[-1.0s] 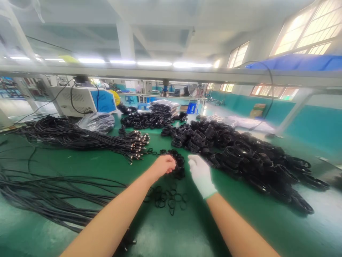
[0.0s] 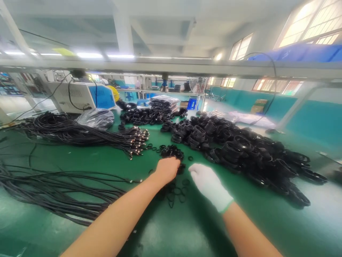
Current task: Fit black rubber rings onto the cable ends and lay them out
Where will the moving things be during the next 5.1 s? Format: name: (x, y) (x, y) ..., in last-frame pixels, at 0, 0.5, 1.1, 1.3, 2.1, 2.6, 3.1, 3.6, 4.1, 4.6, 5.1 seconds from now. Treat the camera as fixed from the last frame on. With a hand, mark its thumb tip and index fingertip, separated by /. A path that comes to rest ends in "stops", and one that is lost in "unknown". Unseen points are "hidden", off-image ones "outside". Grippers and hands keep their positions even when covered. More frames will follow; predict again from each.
few black rubber rings: (180, 168) (182, 166) (187, 165) (188, 176) (188, 176) (184, 177) (182, 184) (188, 182) hidden hidden hidden
left hand: (176, 168)/(178, 169) (178, 168)/(181, 169) (181, 160)/(183, 162) (176, 156)/(177, 159) (177, 160)/(181, 160) (179, 173)/(181, 175) (178, 186)/(180, 188) (164, 174)/(162, 178) (175, 169)/(176, 172) (174, 163)/(177, 165) (175, 168)/(174, 169)
right hand: (195, 173)/(189, 173) (197, 167)/(192, 165) (193, 167)/(191, 169) (192, 176)/(191, 180) (192, 170)/(191, 173) (187, 176)/(187, 179) (183, 179)/(184, 184) (191, 185)/(189, 177) (196, 176)/(191, 173) (193, 173)/(190, 170) (193, 173)/(191, 170)

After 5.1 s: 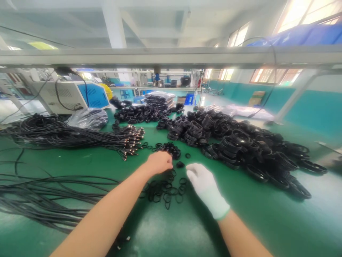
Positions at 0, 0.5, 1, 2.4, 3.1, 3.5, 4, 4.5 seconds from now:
small clump of black rubber rings: (180, 165) (186, 166) (183, 172) (186, 170) (185, 174) stops
left hand: (171, 167)/(170, 168) (184, 161)/(183, 163) (178, 168)/(179, 170) (178, 165)/(177, 166) (172, 169)/(170, 174) (178, 172)/(179, 175) (166, 174)/(168, 177) (155, 164)/(155, 169)

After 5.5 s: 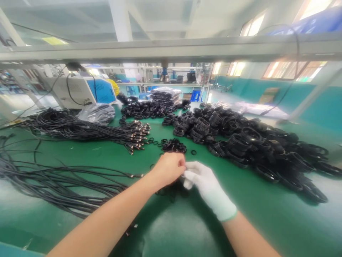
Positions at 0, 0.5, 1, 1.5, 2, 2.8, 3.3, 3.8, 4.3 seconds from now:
small clump of black rubber rings: (185, 170) (180, 174) (180, 174) (183, 179) (180, 180) (194, 170) hidden hidden hidden
black rubber ring: hidden hidden hidden hidden hidden (159, 165) (153, 207) stops
left hand: (181, 166)/(184, 168) (175, 170)/(179, 173) (174, 168)/(177, 172) (167, 170)/(170, 173) (176, 175)/(179, 178) (156, 164)/(158, 167) (171, 153)/(172, 154) (175, 162)/(176, 163) (171, 171)/(172, 172)
right hand: (185, 171)/(184, 167) (182, 175)/(181, 177) (183, 172)/(181, 175) (183, 172)/(184, 177) (182, 180)/(180, 183) (197, 164)/(194, 172) (197, 168)/(195, 163) (185, 171)/(183, 162) (188, 167)/(187, 173)

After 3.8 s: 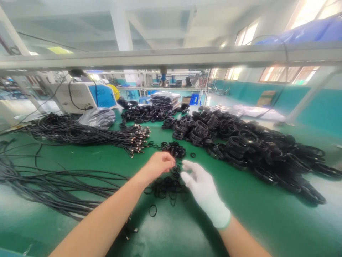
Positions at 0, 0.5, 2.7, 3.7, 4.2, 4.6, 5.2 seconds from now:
black cable with metal connectors: hidden hidden (88, 184) (134, 159) (161, 201) (172, 182) outside
left hand: (175, 165)/(176, 166) (170, 174)/(172, 175) (88, 173)/(87, 168) (129, 161)/(135, 157) (162, 191)/(160, 198) (165, 176)/(167, 180) (172, 253)/(169, 254)
right hand: (184, 174)/(182, 165) (187, 170)/(187, 176) (104, 229)/(105, 204) (162, 211)/(158, 235) (160, 227)/(136, 237) (196, 189)/(175, 199) (201, 168)/(196, 175)

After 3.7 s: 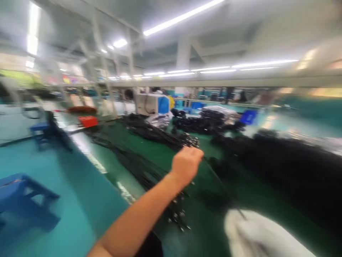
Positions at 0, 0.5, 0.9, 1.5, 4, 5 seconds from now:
black cable with metal connectors: (206, 161) (234, 206) (246, 196) outside (238, 219) (236, 210)
left hand: (200, 162)/(204, 161) (234, 198)/(232, 204) (229, 187)/(229, 192) (251, 256)/(243, 256) (202, 196)/(203, 203) unknown
right hand: (234, 216)/(227, 234) (237, 227)/(212, 222) (291, 212)/(265, 209) (294, 196)/(284, 200) (254, 204)/(232, 193) unknown

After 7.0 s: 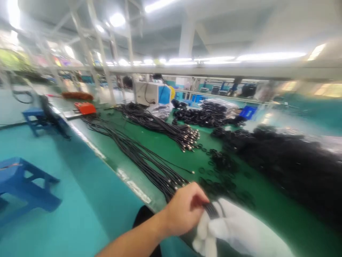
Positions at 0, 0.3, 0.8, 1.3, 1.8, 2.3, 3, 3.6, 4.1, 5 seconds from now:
black cable with metal connectors: (213, 212) (216, 211) (223, 214) (224, 209) (233, 200) (226, 203) (227, 204) (240, 196) (246, 199) (243, 199)
left hand: (204, 212)/(208, 205) (204, 204)/(212, 203) (215, 207)/(229, 206) (216, 194)/(230, 199) (221, 188)/(232, 185) (217, 192)/(221, 189) (215, 189)/(221, 190) (211, 195)/(210, 199) (213, 191)/(211, 198) unknown
right hand: (212, 226)/(204, 239) (213, 227)/(206, 244) (217, 232)/outside (244, 207)/(225, 187) (229, 208)/(214, 187) (222, 200)/(215, 203) (221, 204)/(215, 202) (234, 191)/(225, 188) (248, 203)/(230, 192) (235, 210)/(231, 198)

